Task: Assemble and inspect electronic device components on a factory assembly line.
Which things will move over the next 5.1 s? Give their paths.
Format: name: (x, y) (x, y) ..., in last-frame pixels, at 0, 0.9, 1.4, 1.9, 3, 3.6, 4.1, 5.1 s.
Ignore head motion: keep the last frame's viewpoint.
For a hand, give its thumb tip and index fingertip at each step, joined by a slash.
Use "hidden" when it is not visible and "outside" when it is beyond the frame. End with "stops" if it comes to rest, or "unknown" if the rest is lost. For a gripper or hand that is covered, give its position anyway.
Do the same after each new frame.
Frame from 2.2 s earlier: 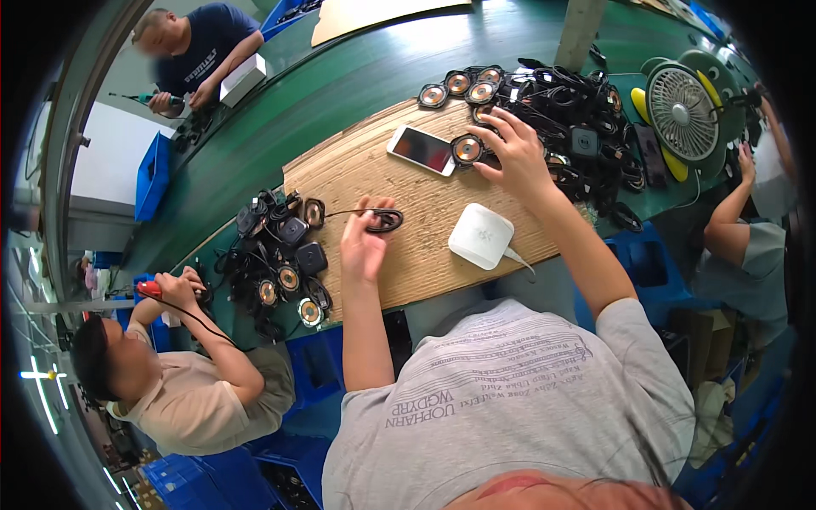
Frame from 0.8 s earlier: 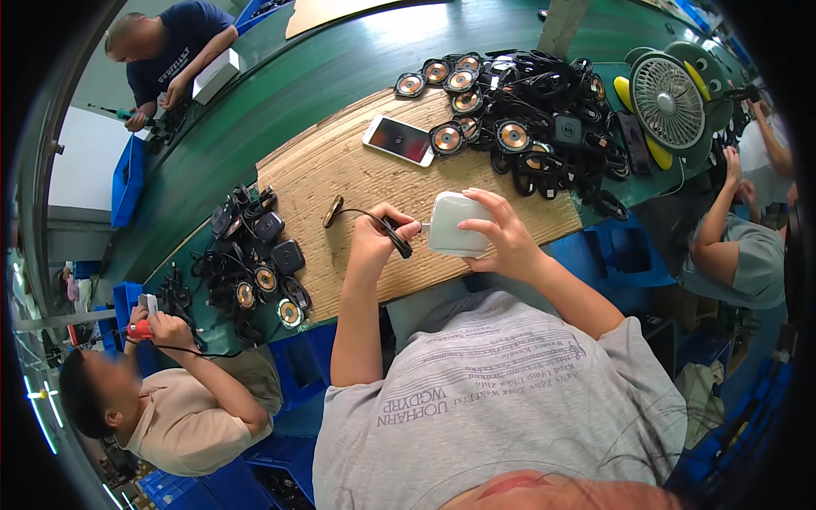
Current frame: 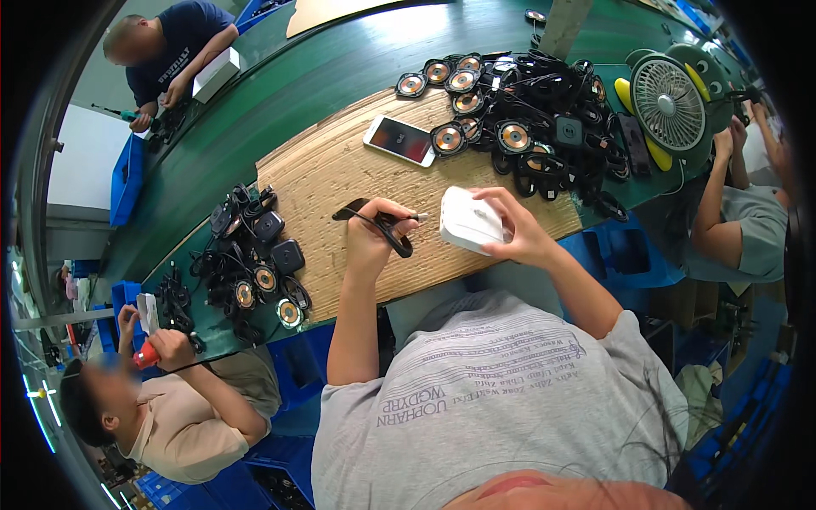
white square power adapter: (471, 221) (478, 237) (496, 223) (467, 212) (478, 216) stops
white smartphone: (400, 140) (400, 140) (400, 140) (400, 140) (357, 147) (365, 146) (362, 145) (344, 143)
black wireless charger with cable: (349, 209) (390, 212) (396, 198) (338, 166) hidden hidden hidden hidden
black wireless charger with cable: (534, 18) (534, 18) (534, 18) (534, 18) (534, 18) outside hidden hidden
bunch of black wireless chargers: (425, 79) (425, 79) (425, 79) (425, 79) (425, 79) (425, 79) (435, 75) (663, 246)
left hand: (421, 225)/(411, 219) (445, 244)/(437, 235) (385, 215)/(411, 202) (306, 168)/(341, 154) (349, 147)/(359, 135) (357, 145)/(367, 133) (354, 142)/(367, 129) (329, 143)/(339, 131)
right hand: (485, 249)/(470, 215) (493, 226)/(462, 233) (514, 216)/(473, 214) (446, 202)/(434, 166) (443, 49)/(447, 37) (443, 79)/(450, 64) (447, 59)/(454, 51) (669, 239)/(669, 240)

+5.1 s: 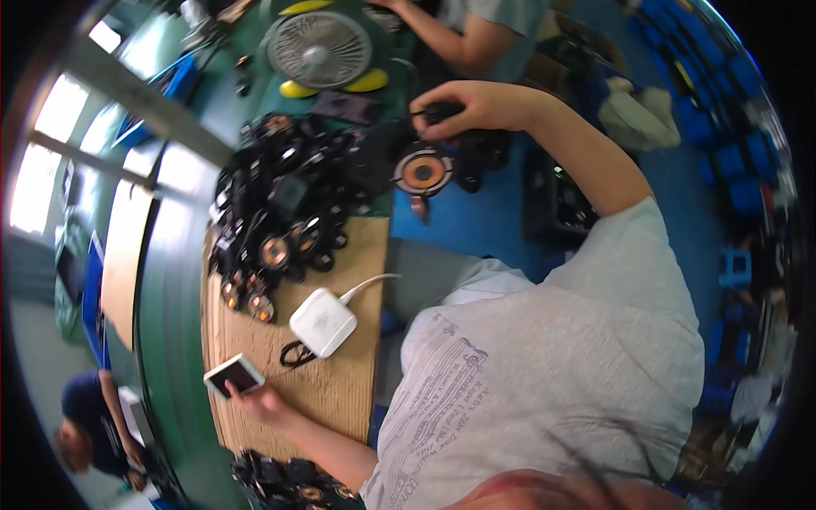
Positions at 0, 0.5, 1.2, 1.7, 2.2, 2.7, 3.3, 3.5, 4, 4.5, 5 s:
white square power adapter: (323, 323) (323, 323) (323, 323) (323, 323) (335, 329) (344, 326) (344, 326) (344, 326) (344, 326) (336, 328) (330, 335)
white smartphone: (235, 379) (218, 411) (256, 381) (252, 367) stops
black wireless charger with cable: hidden hidden (259, 399) (294, 434) (251, 487) hidden hidden hidden hidden hidden hidden
black wireless charger with cable: hidden hidden hidden hidden hidden hidden (267, 375) (287, 433) (279, 426) (288, 436) (297, 419)
bunch of black wireless chargers: (422, 163) (589, 167) hidden hidden hidden hidden hidden hidden hidden hidden hidden
left hand: (231, 389)/(225, 373) (238, 400)/(228, 388) (255, 388)/(243, 388) (299, 396)/(284, 396) (262, 490)/(262, 492) (281, 495)/(266, 503) (275, 386)/(266, 367) (278, 395)/(270, 385) (301, 383)/(294, 375) (304, 376)/(297, 368) (324, 359)/(315, 353)
right hand: (422, 145)/(427, 141) (611, 152)/(617, 162) (279, 361)/(258, 354) (263, 358)/(240, 348) (360, 338)/(317, 323) (263, 240)/(249, 236) (260, 367)/(252, 363) (283, 364)/(269, 356) (309, 365)/(295, 364) (352, 328)/(316, 327) (369, 332)/(324, 343)

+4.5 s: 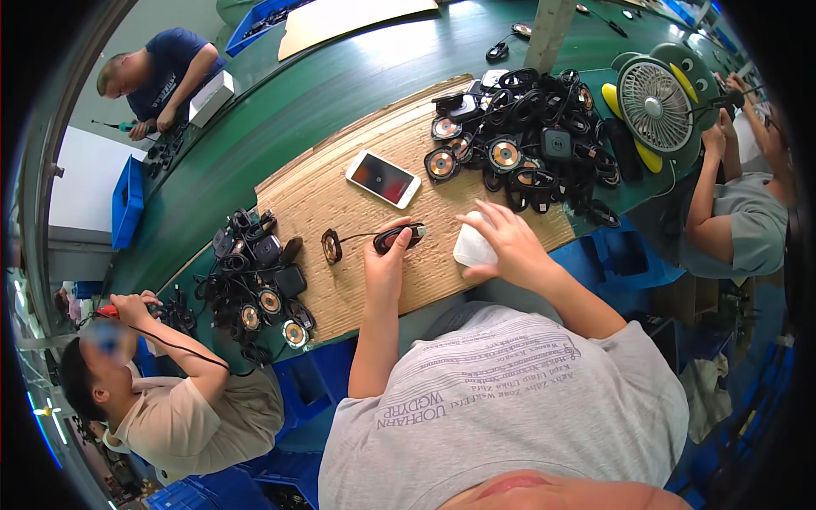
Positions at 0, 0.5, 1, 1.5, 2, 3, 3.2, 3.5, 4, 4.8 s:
white smartphone: (383, 178) (383, 178) (383, 178) (380, 178) (349, 209) (339, 231) (340, 231) (340, 231) (344, 233) (352, 226)
black wireless charger with cable: (331, 246) (356, 246) (366, 245) (346, 221) (346, 230) hidden hidden hidden hidden hidden
black wireless charger with cable: (522, 31) (522, 31) (522, 31) (522, 31) (522, 31) (522, 31) (522, 31) (522, 31) (522, 31) (396, 133)
left hand: (408, 232)/(409, 222) (435, 242)/(434, 231) (407, 240)/(411, 218) (328, 236)/(348, 216) (327, 237)/(347, 217) (343, 236)/(341, 223) (342, 236)/(339, 222) (342, 236)/(340, 223) (346, 239)/(340, 228) (350, 234)/(347, 225)
right hand: (474, 253)/(463, 222) (479, 270)/(462, 237) (474, 272)/(471, 223) (414, 205)/(400, 170) (376, 230)/(368, 202) (369, 250)/(342, 213) (367, 249)/(342, 213) (365, 253)/(343, 214) (400, 84)/(381, 71) (405, 128)/(391, 128)

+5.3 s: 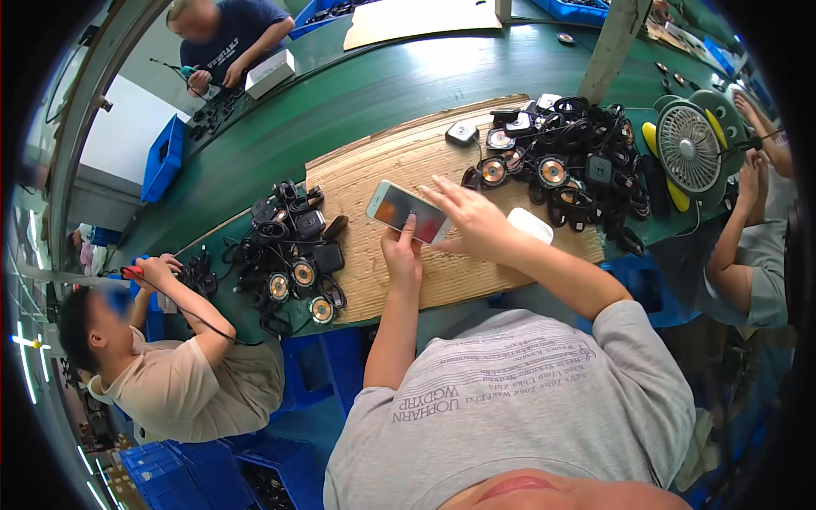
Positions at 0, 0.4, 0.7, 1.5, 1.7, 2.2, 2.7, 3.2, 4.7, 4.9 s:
white square power adapter: (529, 228) (529, 228) (529, 228) (530, 240) (531, 233) (535, 246) (529, 236) (514, 251) (509, 242) (509, 242)
white smartphone: (409, 213) (423, 197) (420, 172) stops
black wireless charger with cable: hidden (421, 227) (405, 222) (349, 230) stops
black wireless charger with cable: (462, 133) (462, 133) (462, 133) (462, 133) (462, 133) (457, 143) (411, 221) (405, 217) (399, 226) (397, 229)
left hand: (410, 218)/(410, 210) (417, 214)/(422, 207) (382, 231)/(369, 219) (346, 223)/(341, 232) (260, 245)/(251, 236) (402, 235)/(408, 220) (464, 222)/(462, 215) (467, 234)/(455, 226) (367, 232)/(395, 216) (365, 233)/(395, 215)
right hand: (446, 225)/(426, 184) (442, 232)/(433, 172) (442, 193)/(428, 148) (513, 271)/(505, 236) (508, 252)/(504, 219) (467, 170)/(466, 152) (506, 245)/(513, 216) (517, 271)/(518, 234) (442, 206)/(441, 172) (423, 201)/(421, 174)

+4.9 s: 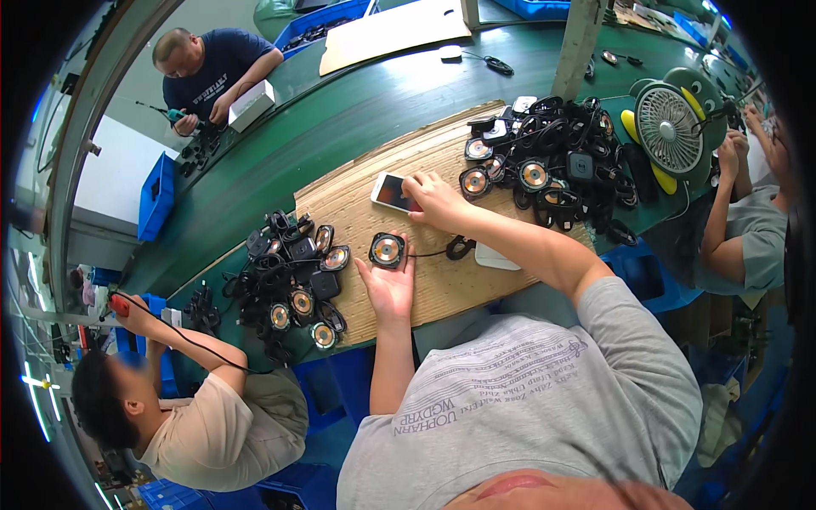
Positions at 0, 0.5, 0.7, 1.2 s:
white smartphone: (402, 195) (397, 235) stops
black wireless charger with cable: (450, 54) (450, 54) (439, 56) (429, 100)
left hand: (356, 258)/(385, 237) (380, 236)/(387, 221) (386, 238)/(394, 221) (385, 236)/(394, 219)
right hand: (410, 220)/(404, 194) (430, 115)/(420, 92) (480, 72)/(482, 56) (456, 113)/(447, 107)

